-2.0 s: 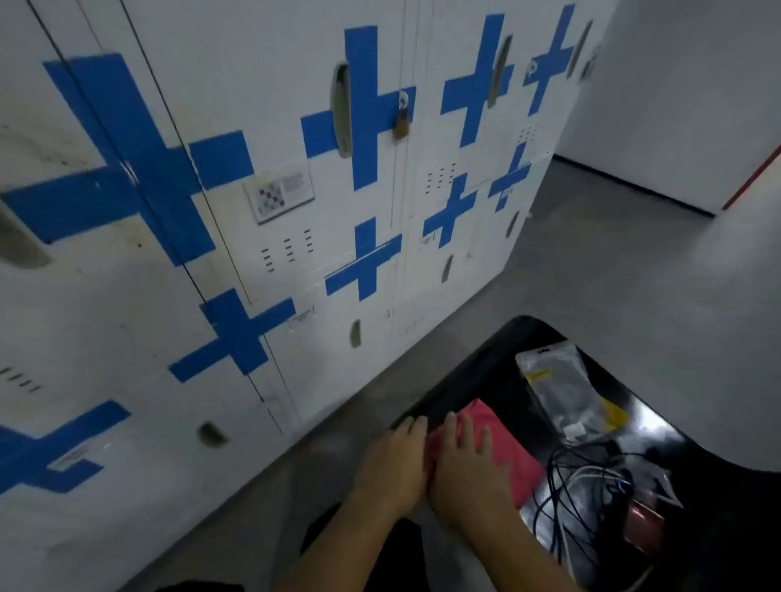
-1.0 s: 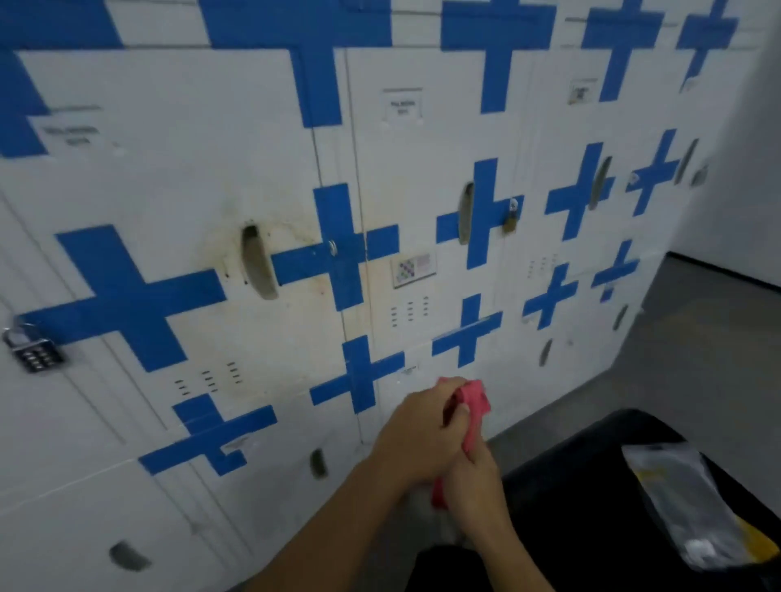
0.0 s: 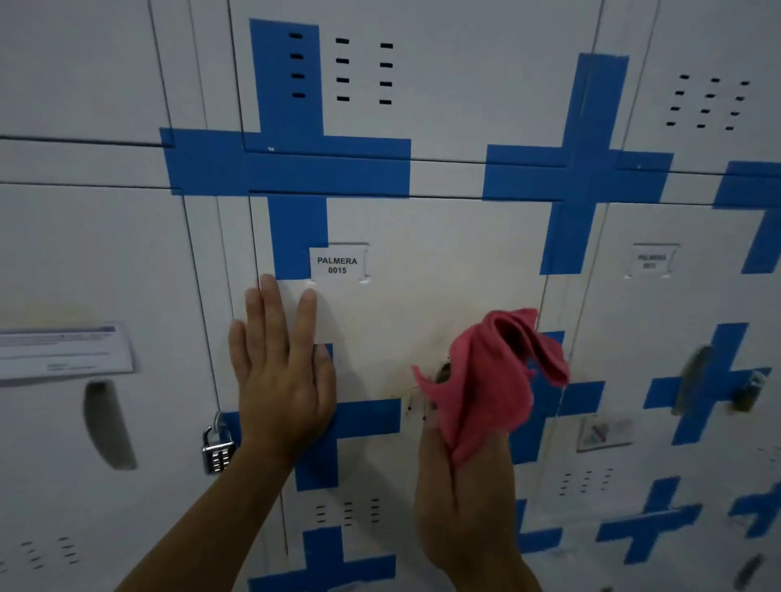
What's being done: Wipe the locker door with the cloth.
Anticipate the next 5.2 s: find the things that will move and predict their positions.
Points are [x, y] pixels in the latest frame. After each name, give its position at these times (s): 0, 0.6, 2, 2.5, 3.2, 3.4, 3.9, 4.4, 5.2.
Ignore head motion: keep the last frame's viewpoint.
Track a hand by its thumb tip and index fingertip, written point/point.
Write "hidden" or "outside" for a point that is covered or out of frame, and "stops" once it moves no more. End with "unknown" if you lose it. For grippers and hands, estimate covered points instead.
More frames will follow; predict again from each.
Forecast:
pink cloth: [491, 376] [378, 356] [502, 309] [496, 312] [495, 262] [428, 320] [453, 292] [480, 260] [432, 261]
left hand: [320, 343]/[296, 287] [348, 361]/[295, 297] [369, 295]/[375, 226] [371, 295]/[374, 225] [374, 295]/[376, 225] [395, 302]/[376, 230] [386, 297]/[374, 229] [373, 292]/[372, 224] [346, 359]/[327, 300]
right hand: [418, 418]/[432, 376] [342, 418]/[344, 355] [468, 346]/[507, 280] [463, 347]/[499, 283] [449, 300]/[497, 231] [402, 372]/[415, 301] [409, 338]/[446, 263] [433, 304]/[477, 232] [389, 306]/[420, 228]

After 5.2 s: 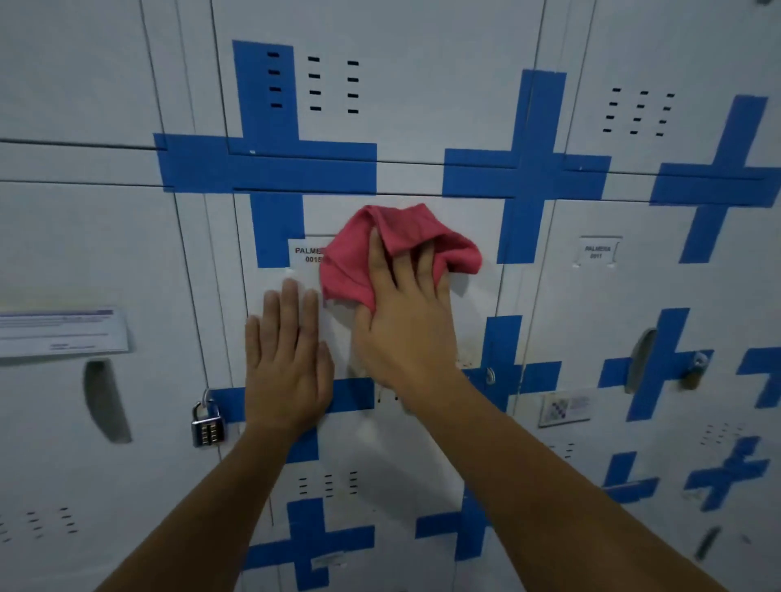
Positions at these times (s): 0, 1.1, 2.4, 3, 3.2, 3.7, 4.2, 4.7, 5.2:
pink cloth: [397, 250] [397, 405] [396, 424] [385, 358] [379, 392] [370, 363] [378, 340] [373, 429] [382, 320]
left hand: [323, 340]/[304, 286] [318, 347]/[301, 299] [318, 350]/[300, 301] [325, 347]/[301, 301] [320, 347]/[302, 300] [339, 351]/[301, 301] [326, 349]/[302, 301] [318, 349]/[302, 301] [325, 348]/[302, 302]
right hand: [359, 290]/[386, 222] [358, 448]/[375, 395] [358, 473]/[381, 427] [344, 409]/[363, 354] [348, 448]/[358, 391] [338, 410]/[349, 354] [335, 396]/[349, 332] [325, 501]/[349, 445] [339, 358]/[358, 310]

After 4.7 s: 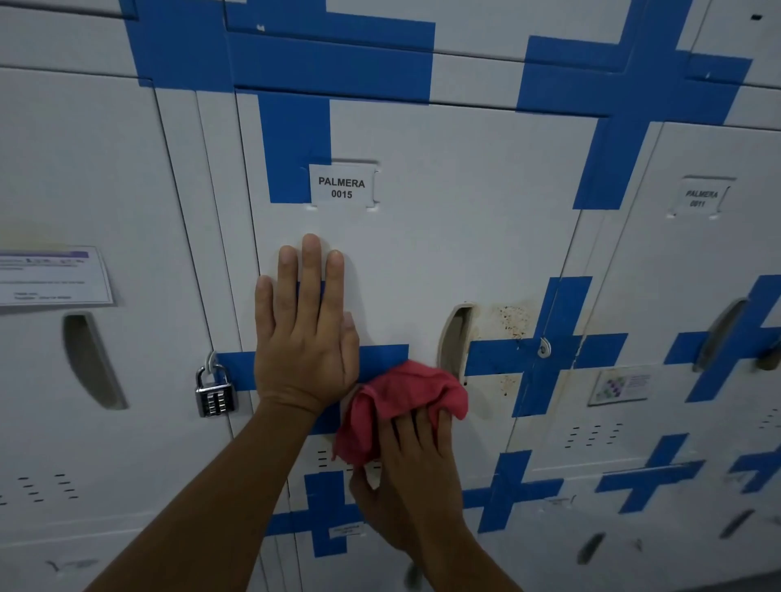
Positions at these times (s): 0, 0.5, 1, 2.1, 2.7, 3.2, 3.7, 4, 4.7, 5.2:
pink cloth: [400, 400] [423, 278] [424, 433] [411, 422] [419, 414] [432, 435] [447, 460] [384, 457] [433, 438] [466, 425]
right hand: [347, 477]/[373, 418] [370, 322]/[393, 264] [393, 494]/[405, 439] [357, 448]/[355, 451] [364, 408]/[405, 403] unknown

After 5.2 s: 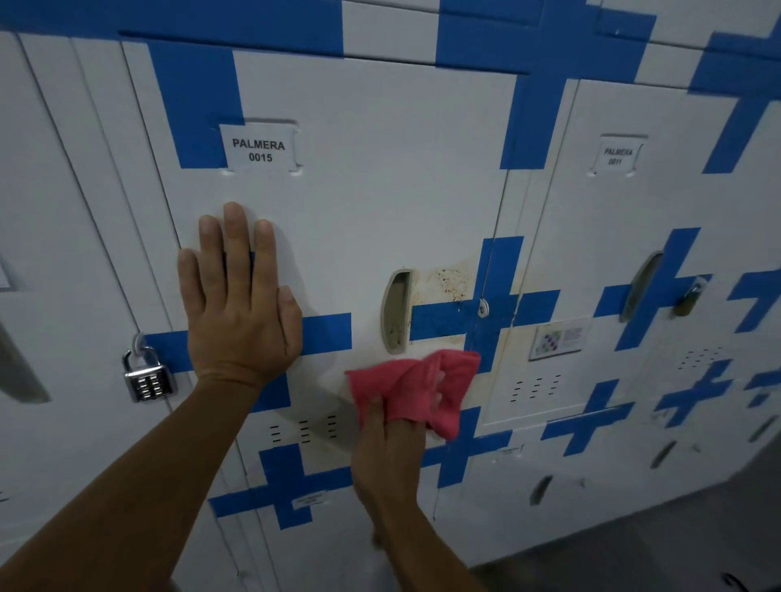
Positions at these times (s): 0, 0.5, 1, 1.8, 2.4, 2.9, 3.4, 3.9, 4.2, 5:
pink cloth: [415, 387] [453, 370] [464, 363] [443, 351] [442, 289] [443, 249] [429, 331] [437, 285] [428, 316] [422, 343]
left hand: [281, 281]/[248, 219] [278, 279]/[245, 216] [279, 279]/[242, 215] [316, 280]/[280, 213] stops
right hand: [368, 387]/[378, 382] [399, 375]/[410, 370] [406, 386]/[446, 365] [411, 378]/[426, 338] [400, 328]/[430, 266] [413, 267]/[448, 225] [389, 348]/[416, 306] [396, 311]/[423, 263] [394, 347]/[410, 304] [387, 378]/[403, 338]

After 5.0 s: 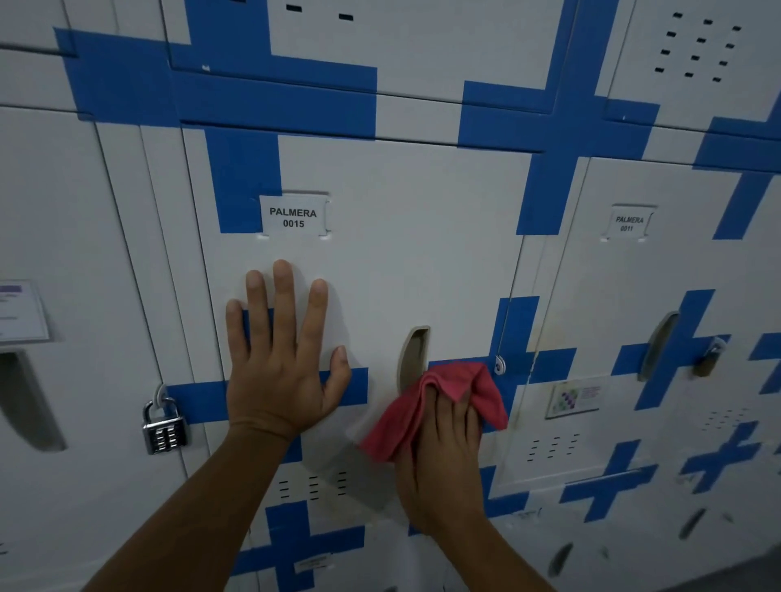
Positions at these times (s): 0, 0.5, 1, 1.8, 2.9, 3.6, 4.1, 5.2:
pink cloth: [437, 398] [443, 376] [455, 312] [453, 311] [428, 360] [416, 411] [398, 389] [406, 415]
right hand: [401, 434]/[418, 391] [407, 414]/[422, 368] [416, 339]/[455, 285] [415, 337]/[453, 286] [379, 394]/[415, 338] [382, 439]/[408, 407] [365, 377]/[399, 345] [383, 423]/[395, 413]

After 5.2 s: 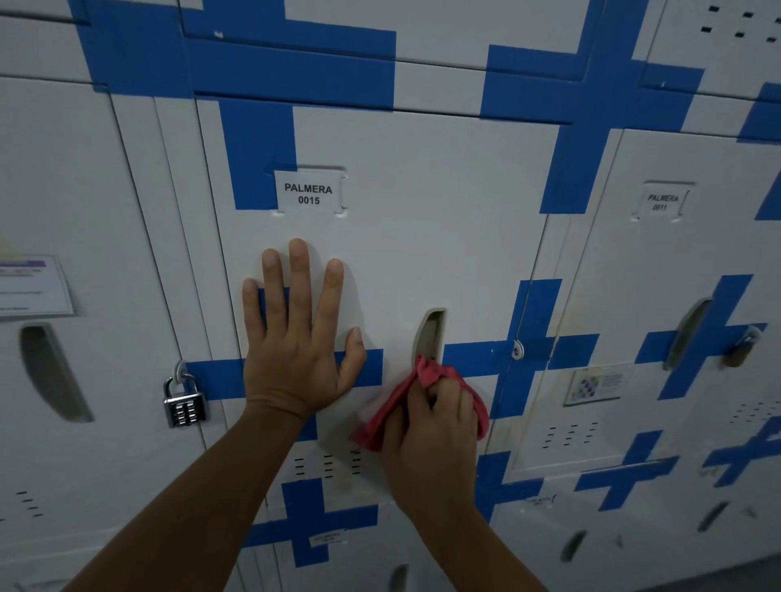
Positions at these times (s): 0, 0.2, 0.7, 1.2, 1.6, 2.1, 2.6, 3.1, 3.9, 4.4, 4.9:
pink cloth: [421, 398] [413, 360] [418, 399] [408, 382] [437, 379] [431, 358] [415, 384] [429, 388] [451, 421] [450, 289] [458, 298]
right hand: [397, 404]/[409, 395] [383, 365]/[406, 339] [400, 400]/[408, 397] [390, 379]/[397, 364] [411, 403]/[429, 362] [391, 373]/[438, 332] [381, 388]/[418, 359] [405, 406]/[428, 363] [422, 425]/[479, 391] [410, 299]/[453, 249] [421, 308]/[459, 253]

